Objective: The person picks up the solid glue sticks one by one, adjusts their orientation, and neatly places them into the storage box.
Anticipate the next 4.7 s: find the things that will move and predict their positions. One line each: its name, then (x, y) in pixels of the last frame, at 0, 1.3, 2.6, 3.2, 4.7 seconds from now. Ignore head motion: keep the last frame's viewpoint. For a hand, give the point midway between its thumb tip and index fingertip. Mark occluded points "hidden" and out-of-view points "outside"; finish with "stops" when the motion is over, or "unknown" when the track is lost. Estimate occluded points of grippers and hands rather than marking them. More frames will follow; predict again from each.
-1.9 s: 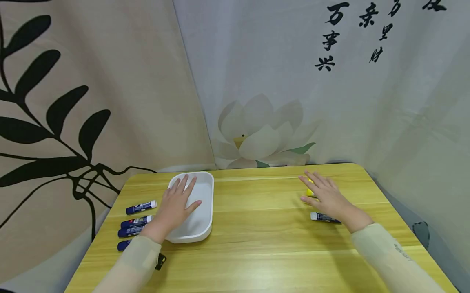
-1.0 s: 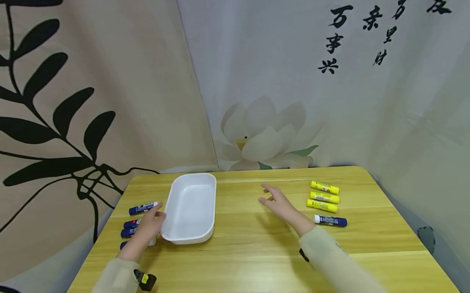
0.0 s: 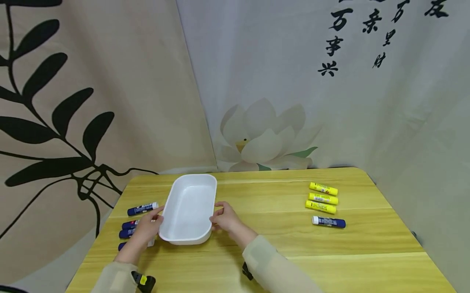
white plastic storage box: (189, 209) (196, 209) (240, 196) (254, 198) (253, 199)
left hand: (159, 211) (164, 233) (200, 190) (214, 194) (214, 194)
right hand: (207, 212) (221, 179) (271, 190) (287, 199) (283, 195)

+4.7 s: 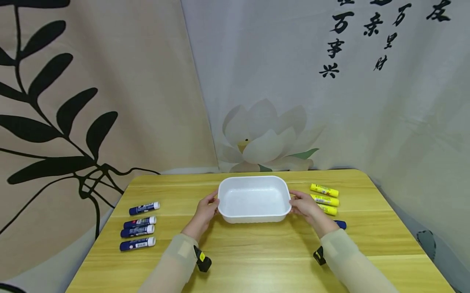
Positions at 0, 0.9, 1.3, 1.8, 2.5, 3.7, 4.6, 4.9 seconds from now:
blue glue stick with white end: (137, 243) (137, 243) (137, 243) (139, 243) (150, 231) (203, 196) (234, 194) hidden
left hand: (215, 194) (176, 208) (147, 227) (138, 244) (151, 230) (198, 190) (231, 190) (230, 193)

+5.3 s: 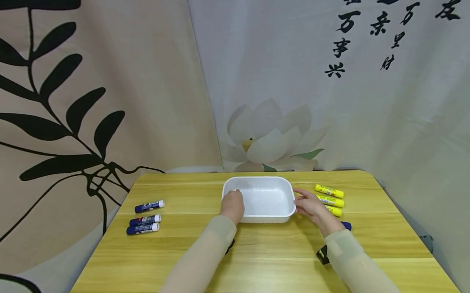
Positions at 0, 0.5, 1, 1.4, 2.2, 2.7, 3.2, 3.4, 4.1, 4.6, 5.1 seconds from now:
blue glue stick with white end: (143, 229) (143, 229) (143, 229) (143, 229) (145, 230) (150, 226) (164, 214) (175, 210) (202, 194) (226, 189) (243, 198)
left hand: (234, 198) (234, 200) (219, 188) (188, 208) (149, 226) (153, 223) (165, 211) (173, 203) (197, 188) (221, 181) (241, 189)

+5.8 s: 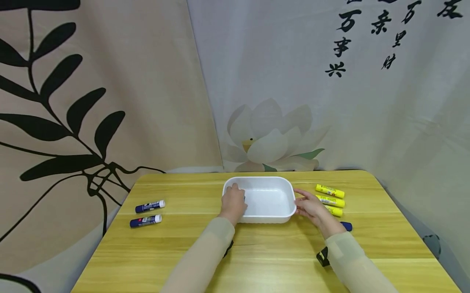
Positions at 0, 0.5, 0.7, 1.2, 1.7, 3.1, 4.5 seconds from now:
blue glue stick with red label mark: (146, 221) (146, 221) (146, 221) (146, 221) (147, 220) (163, 207) (231, 190)
left hand: (240, 200) (240, 192) (227, 187) (187, 201) (153, 214) (163, 204) (228, 183)

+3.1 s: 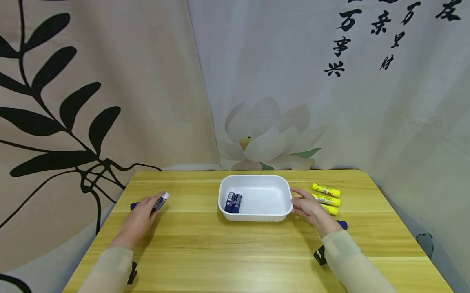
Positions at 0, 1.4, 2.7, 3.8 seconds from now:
blue glue stick with red label mark: (159, 204) (228, 188) (246, 199) (245, 202)
left hand: (159, 201) (225, 181) (243, 200) (174, 196)

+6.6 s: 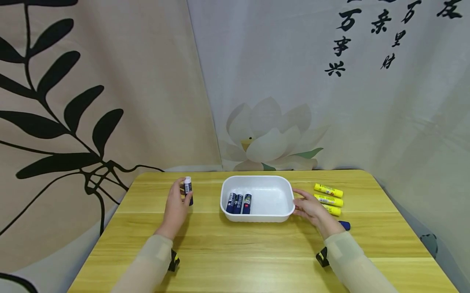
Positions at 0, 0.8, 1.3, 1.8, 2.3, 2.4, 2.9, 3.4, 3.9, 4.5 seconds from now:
blue glue stick with white end: (189, 190) (226, 187) (245, 192) (258, 199) (255, 202) stops
left hand: (184, 185) (222, 179) (243, 186) (256, 192) (253, 196) (253, 198) (249, 189) (218, 184) (216, 194) (217, 195)

